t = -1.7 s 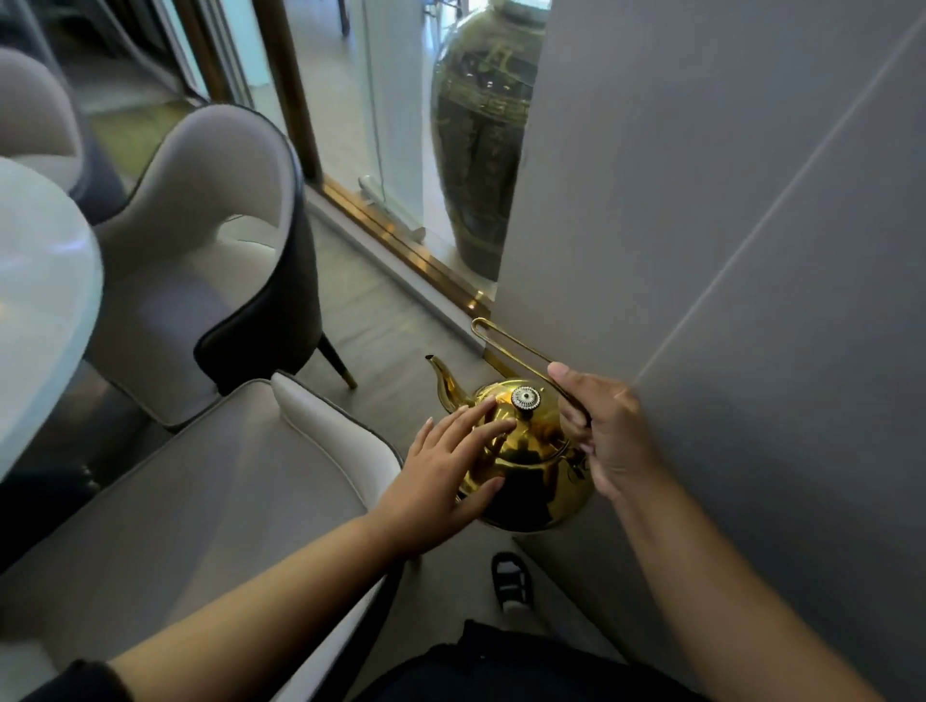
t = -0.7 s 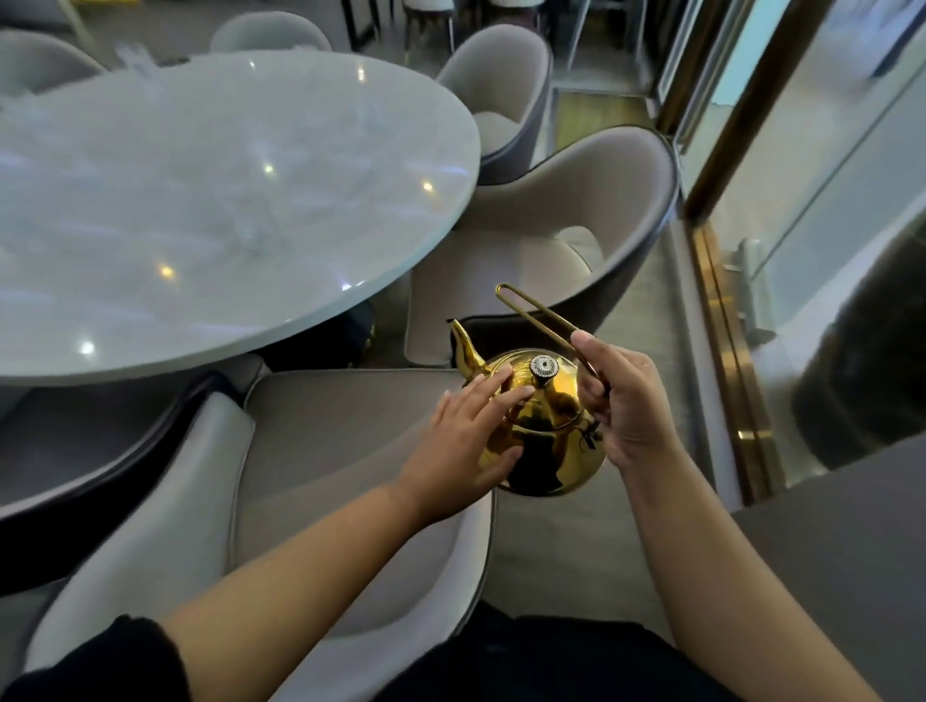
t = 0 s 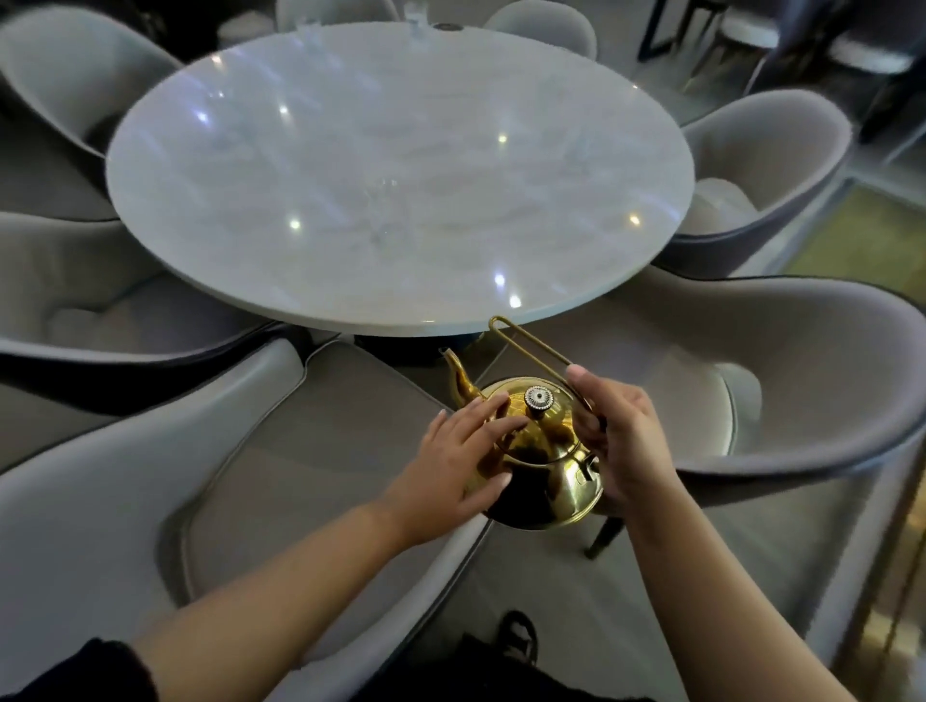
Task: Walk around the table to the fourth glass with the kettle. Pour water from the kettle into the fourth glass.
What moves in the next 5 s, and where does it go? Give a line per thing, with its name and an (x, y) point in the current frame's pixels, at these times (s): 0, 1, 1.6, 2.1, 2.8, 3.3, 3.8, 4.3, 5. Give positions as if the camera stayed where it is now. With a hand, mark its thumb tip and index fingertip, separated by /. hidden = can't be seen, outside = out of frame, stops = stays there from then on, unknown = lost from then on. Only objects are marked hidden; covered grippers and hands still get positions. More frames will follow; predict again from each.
gold metal kettle: (535, 453) (515, 248) (497, 188) (485, 170) (483, 161) (481, 161) (479, 160) stops
left hand: (511, 471)/(527, 414) (500, 271)/(496, 232) (487, 217)/(479, 175) (479, 208)/(464, 155) (475, 198)/(456, 146) (474, 197)/(454, 148) (472, 193)/(451, 146) stops
right hand: (567, 372)/(600, 423) (522, 176)/(551, 197) (484, 119)/(511, 134) (450, 98)/(478, 115) (425, 95)/(458, 113) (421, 99)/(451, 117) (417, 98)/(444, 120) (415, 96)/(444, 114) (412, 95)/(442, 112)

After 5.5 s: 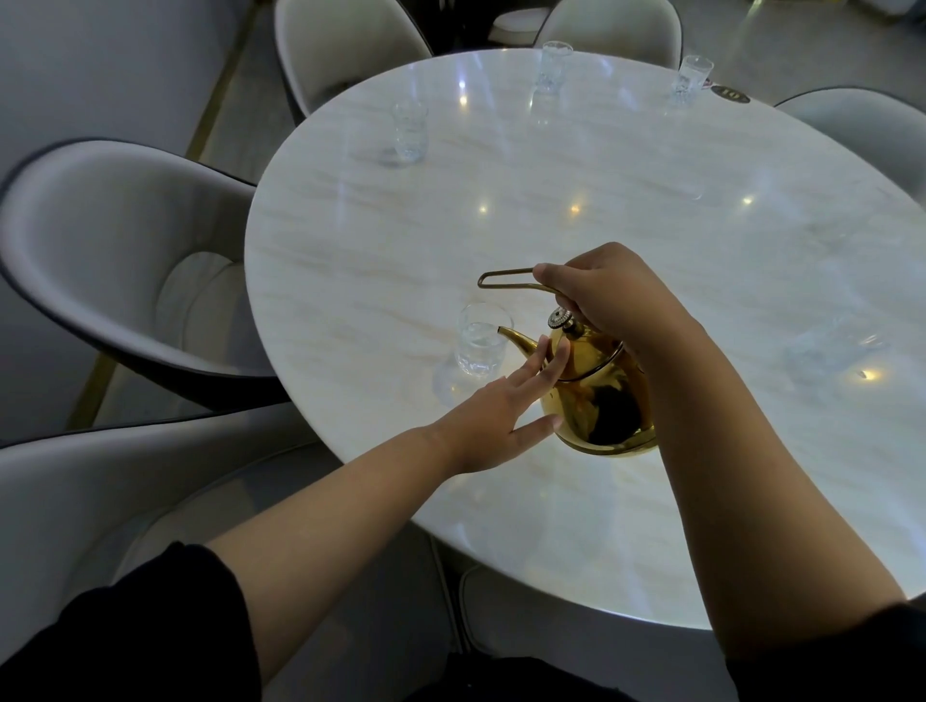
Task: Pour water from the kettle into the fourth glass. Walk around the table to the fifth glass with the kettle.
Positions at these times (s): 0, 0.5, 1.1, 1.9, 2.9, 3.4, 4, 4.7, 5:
gold metal kettle: (596, 386) (600, 389) (601, 410) outside hidden hidden hidden outside outside
left hand: (564, 416)/(569, 338) (567, 419)/(575, 340) (579, 437)/(593, 360) outside unknown
right hand: (537, 262)/(565, 309) (548, 261)/(578, 313) (628, 302)/(651, 363) outside unknown

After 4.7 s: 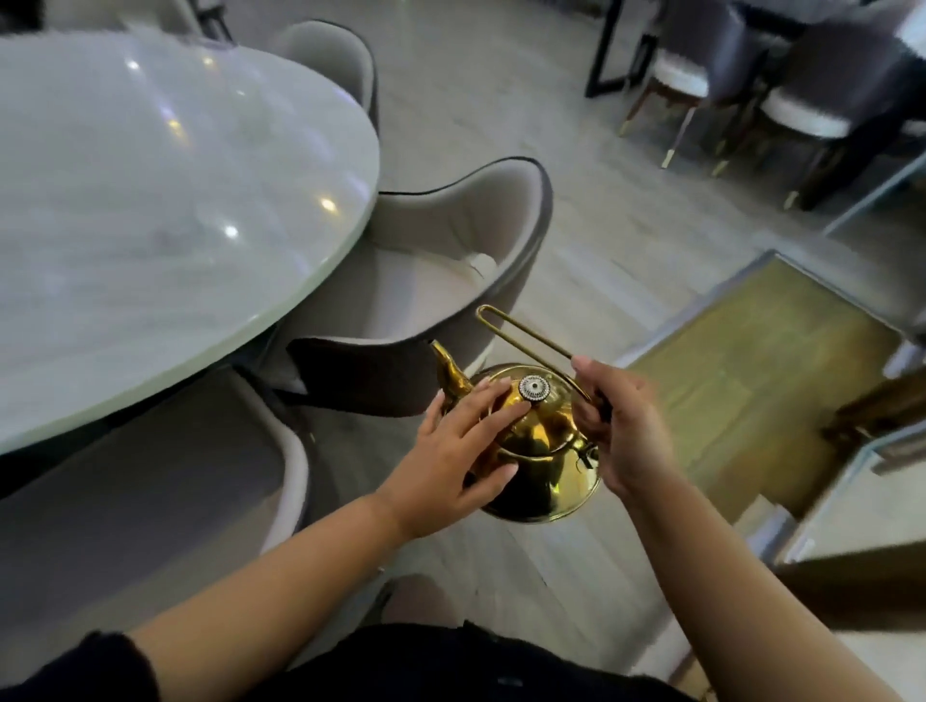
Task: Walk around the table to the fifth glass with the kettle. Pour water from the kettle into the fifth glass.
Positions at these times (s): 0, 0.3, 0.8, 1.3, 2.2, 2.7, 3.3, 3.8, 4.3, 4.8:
gold metal kettle: (531, 444) (478, 339) (395, 242) (336, 171) (229, 120) (222, 117) (220, 110) stops
left hand: (517, 461)/(528, 397) (470, 359)/(471, 305) (390, 265)/(377, 221) (334, 207)/(309, 161) (239, 160)/(203, 113) (227, 149)/(193, 115) (224, 146)/(190, 114) (225, 144)/(189, 112) (222, 141)/(187, 110) (222, 137)/(188, 109)
right hand: (573, 363)/(602, 418) (498, 260)/(526, 296) (392, 164)/(426, 180) (313, 96)/(346, 112) (160, 53)/(197, 75) (130, 62)/(173, 79) (122, 63)/(165, 81) stops

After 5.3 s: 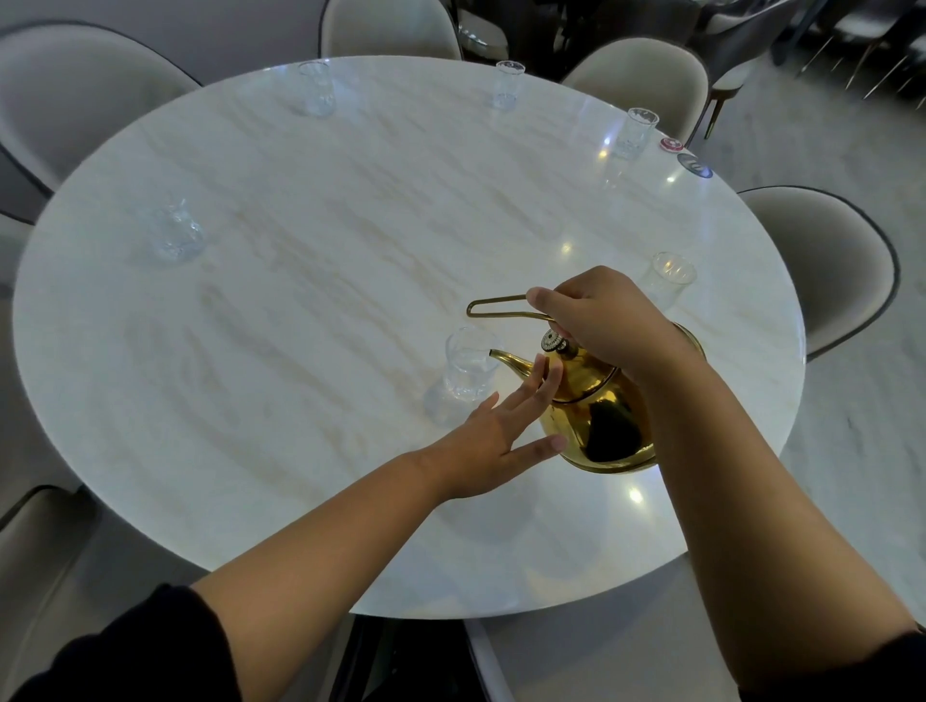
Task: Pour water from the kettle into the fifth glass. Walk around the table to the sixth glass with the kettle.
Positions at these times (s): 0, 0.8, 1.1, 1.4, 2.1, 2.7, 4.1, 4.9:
gold metal kettle: (603, 402) (606, 401) (604, 407) (604, 414) (634, 536) outside hidden outside
left hand: (566, 436)/(562, 359) (569, 435)/(566, 359) (570, 433)/(569, 361) (577, 437)/(576, 368) (627, 545)/(625, 463) outside unknown
right hand: (530, 285)/(556, 335) (534, 285)/(559, 334) (546, 287)/(572, 335) (581, 296)/(613, 346) (705, 431)/(733, 495) outside unknown

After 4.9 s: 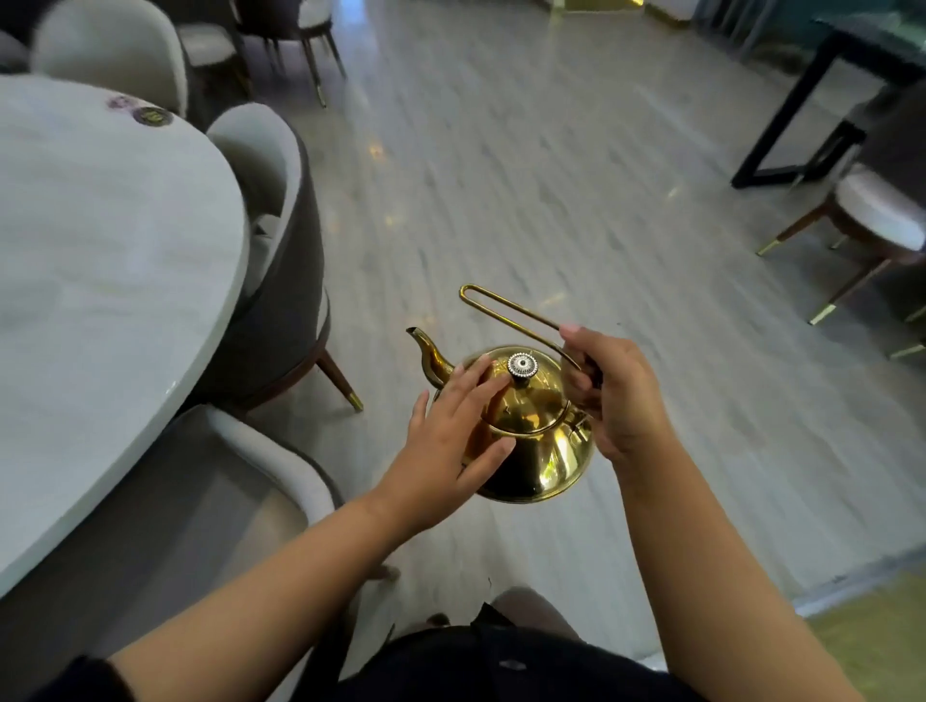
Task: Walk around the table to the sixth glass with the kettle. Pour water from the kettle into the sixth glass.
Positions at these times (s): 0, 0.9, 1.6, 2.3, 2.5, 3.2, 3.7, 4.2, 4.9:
gold metal kettle: (519, 426) (325, 179) (131, 131) (48, 120) (41, 121) (25, 116) stops
left hand: (513, 435)/(511, 371) (322, 189)/(294, 162) (134, 153)/(87, 126) (78, 161)/(8, 131) (73, 166)/(4, 134) (54, 163)/outside (55, 166)/outside (50, 166)/outside (47, 161)/outside
right hand: (560, 334)/(592, 378) (300, 98)/(334, 115) (67, 53)/(118, 65) outside outside outside outside outside outside

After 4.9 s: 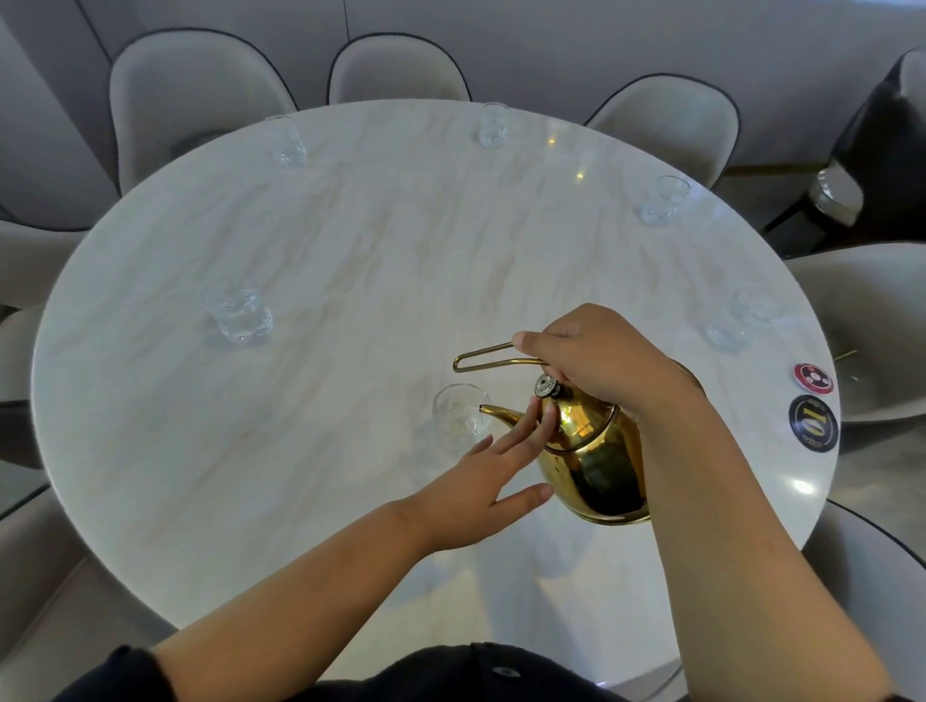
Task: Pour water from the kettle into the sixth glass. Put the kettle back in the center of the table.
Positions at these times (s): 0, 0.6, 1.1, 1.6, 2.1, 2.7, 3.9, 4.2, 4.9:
gold metal kettle: (599, 450) (602, 452) (600, 450) (599, 444) (601, 447) (618, 444) (483, 243) (472, 234) (470, 239)
left hand: (555, 483)/(559, 405) (556, 485)/(559, 404) (554, 483)/(558, 404) (553, 480)/(556, 402) (559, 480)/(562, 404) (591, 495)/(597, 415) (495, 273)/(466, 218) (484, 254)/(455, 210) (473, 260)/(459, 219)
right hand: (516, 328)/(560, 368) (512, 329)/(561, 368) (506, 327)/(555, 371) (504, 326)/(552, 369) (539, 324)/(584, 371) (624, 352)/(671, 401) (515, 186)/(528, 216) (498, 175)/(512, 201) (492, 176)/(500, 207)

